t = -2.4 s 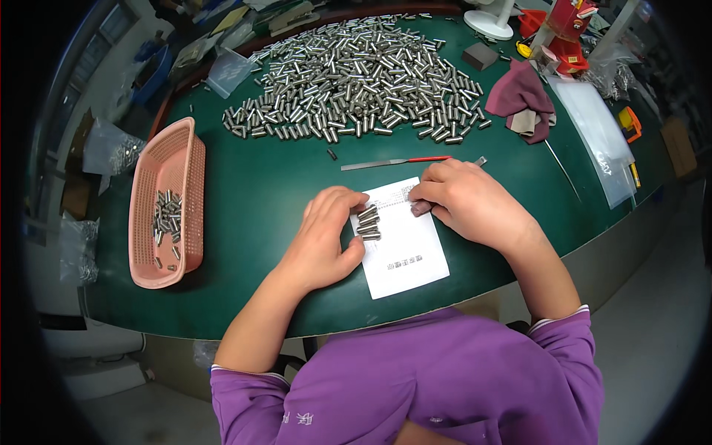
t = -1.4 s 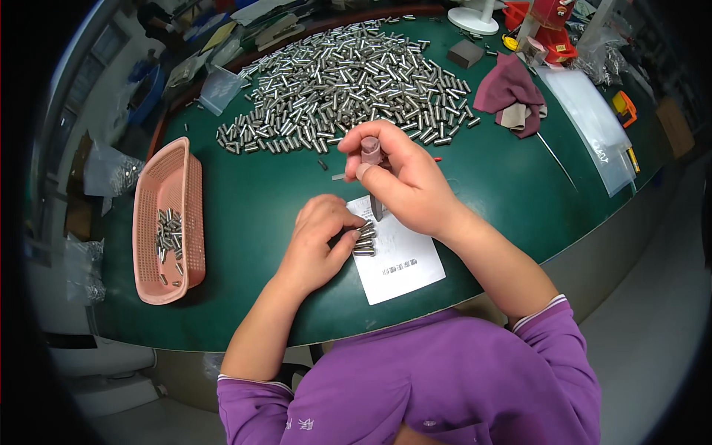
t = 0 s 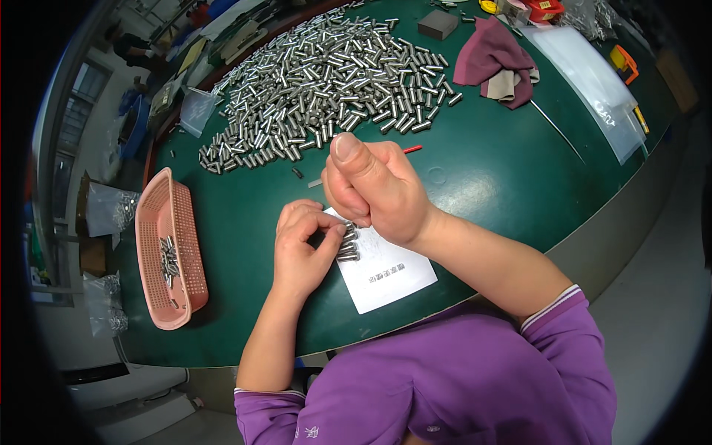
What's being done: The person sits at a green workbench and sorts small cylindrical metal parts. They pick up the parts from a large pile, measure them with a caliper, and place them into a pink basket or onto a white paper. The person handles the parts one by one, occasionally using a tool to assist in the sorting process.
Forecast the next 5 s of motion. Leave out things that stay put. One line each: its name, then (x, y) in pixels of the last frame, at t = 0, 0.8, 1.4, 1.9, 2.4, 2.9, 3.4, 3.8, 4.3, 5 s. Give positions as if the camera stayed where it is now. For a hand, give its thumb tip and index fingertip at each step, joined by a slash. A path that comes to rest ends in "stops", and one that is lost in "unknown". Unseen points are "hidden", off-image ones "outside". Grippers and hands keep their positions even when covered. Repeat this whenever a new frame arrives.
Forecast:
left hand: (340, 230)/(333, 229) (341, 229)/(336, 228) (340, 234)/(332, 228) (341, 233)/(333, 229) (338, 240)/(330, 232) (347, 246)/(339, 241) (347, 245)/(338, 241) (349, 242)/(339, 241) (349, 253)/(340, 248) (349, 252)/(339, 249)
right hand: (341, 126)/(365, 206) (332, 125)/(349, 205) (354, 129)/(365, 203) (362, 123)/(368, 204) (335, 148)/(348, 214) (346, 145)/(361, 217) (352, 141)/(360, 212) (332, 153)/(348, 217) (351, 135)/(367, 210) (360, 127)/(368, 211)

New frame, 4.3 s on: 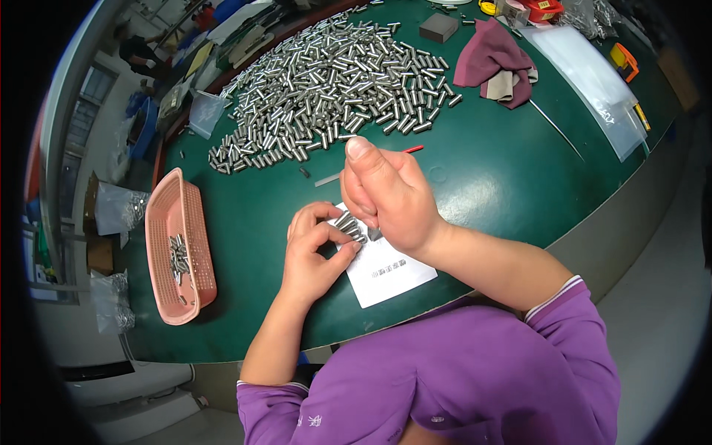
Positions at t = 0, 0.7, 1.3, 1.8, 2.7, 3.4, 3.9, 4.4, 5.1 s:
metal scraper blade with pink wrapped handle: (374, 233) (369, 233) (371, 238) (373, 242) hidden (443, 173) (437, 182) stops
left hand: (355, 249)/(345, 245) (355, 248)/(345, 246) (354, 247)/(344, 245) (353, 246)/(344, 245) (354, 246)/(343, 237) (342, 241)/(336, 196) (294, 312)/(293, 293) (396, 410)/(395, 410) (337, 388)/(342, 379)
right hand: (354, 135)/(370, 204) (362, 128)/(370, 206) (344, 154)/(366, 211) (355, 141)/(367, 207) (327, 184)/(359, 225) (402, 230)/(404, 216) (371, 197)/(352, 200) (371, 206)/(361, 207) (371, 211)/(355, 213)

